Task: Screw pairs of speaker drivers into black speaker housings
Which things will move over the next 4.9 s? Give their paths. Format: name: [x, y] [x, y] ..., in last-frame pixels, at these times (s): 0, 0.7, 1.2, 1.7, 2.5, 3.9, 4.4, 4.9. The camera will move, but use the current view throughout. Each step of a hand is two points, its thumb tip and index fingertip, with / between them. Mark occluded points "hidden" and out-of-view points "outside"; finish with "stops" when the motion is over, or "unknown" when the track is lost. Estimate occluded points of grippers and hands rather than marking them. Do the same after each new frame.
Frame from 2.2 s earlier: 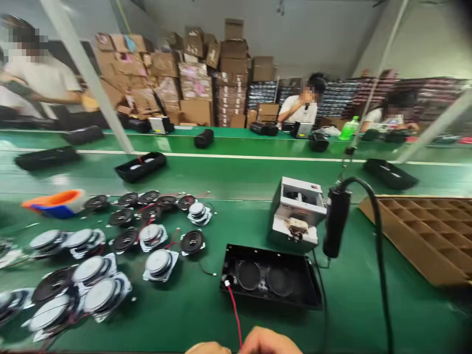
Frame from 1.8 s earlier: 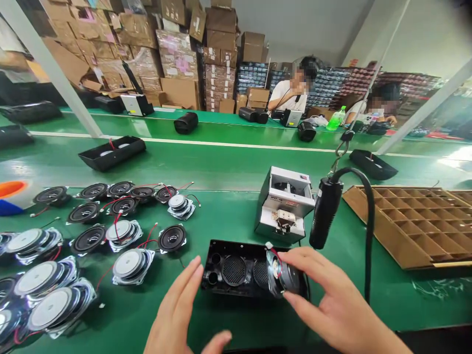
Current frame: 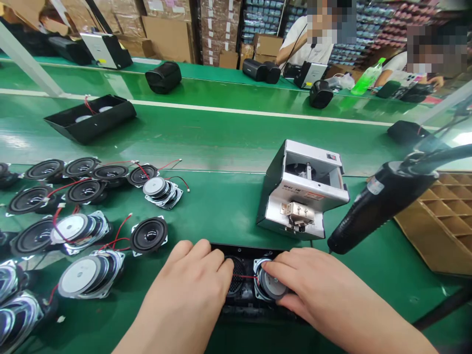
silver-backed speaker driver with red wire: [149, 236] [149, 236] [149, 236] [149, 236] [159, 230] hidden [217, 289] [237, 276]
left hand: [214, 278]/[224, 282] [293, 310]/[297, 292] [204, 286]/[216, 272] [164, 279]/[177, 248] [165, 232]/[165, 210] unknown
right hand: [285, 299]/[265, 278] [288, 289]/[268, 283] [270, 290]/[262, 278] [282, 284]/[278, 295] [305, 302]/[291, 291] unknown

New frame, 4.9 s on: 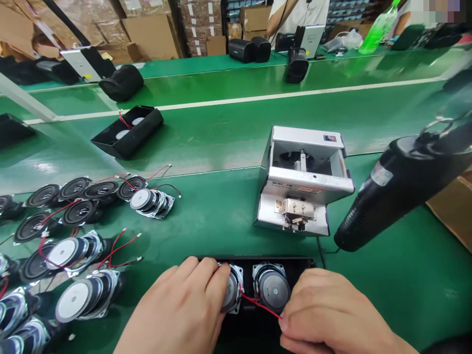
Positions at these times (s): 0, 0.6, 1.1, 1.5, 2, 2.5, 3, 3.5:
silver-backed speaker driver with red wire: [229, 288] [229, 285] [229, 286] [228, 287] [218, 297] [218, 297] hidden hidden
black electric screwdriver: [395, 192] [395, 192] [395, 192] [395, 192] [370, 194] hidden hidden hidden
left hand: [210, 297]/[227, 276] [211, 303]/[228, 275] [215, 302]/[228, 279] [218, 303]/[231, 272] [223, 304]/[229, 259] [233, 317]/[237, 264] [262, 308]/[257, 271] [264, 304]/[271, 271]

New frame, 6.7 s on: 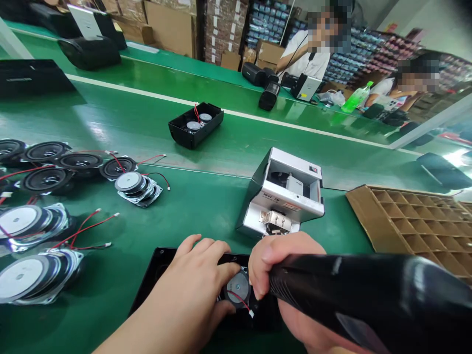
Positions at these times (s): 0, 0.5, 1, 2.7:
black electric screwdriver: [369, 300] [366, 280] hidden outside
right hand: [370, 316]/[269, 266] [385, 346]/[281, 248] unknown

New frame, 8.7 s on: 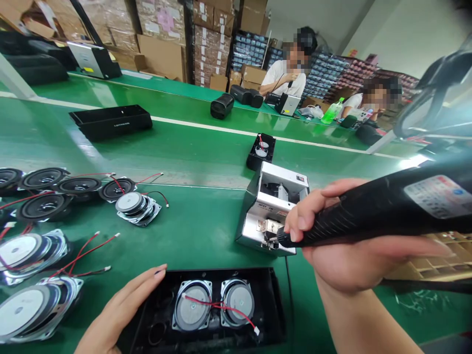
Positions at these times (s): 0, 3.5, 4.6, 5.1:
black electric screwdriver: [383, 208] hidden [366, 206] [345, 211]

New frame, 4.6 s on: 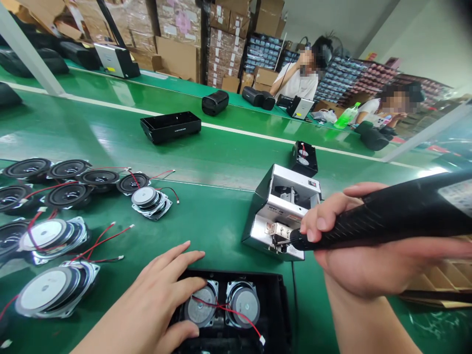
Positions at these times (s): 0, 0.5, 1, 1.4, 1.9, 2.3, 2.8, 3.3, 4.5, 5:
black electric screwdriver: [391, 214] [366, 218] [287, 275] [266, 268] [282, 265] [268, 286] [252, 293] [460, 268] [425, 202] [414, 202]
left hand: [184, 315]/[204, 288] [186, 323]/[206, 288] [191, 328]/[207, 290] [191, 330]/[208, 290] [196, 338]/[209, 294] [195, 348]/[207, 300] [200, 347]/[206, 302] [187, 329]/[202, 291] [186, 314]/[201, 287] [187, 314]/[202, 287]
right hand: outside/[349, 191] [451, 253]/[336, 196] unknown

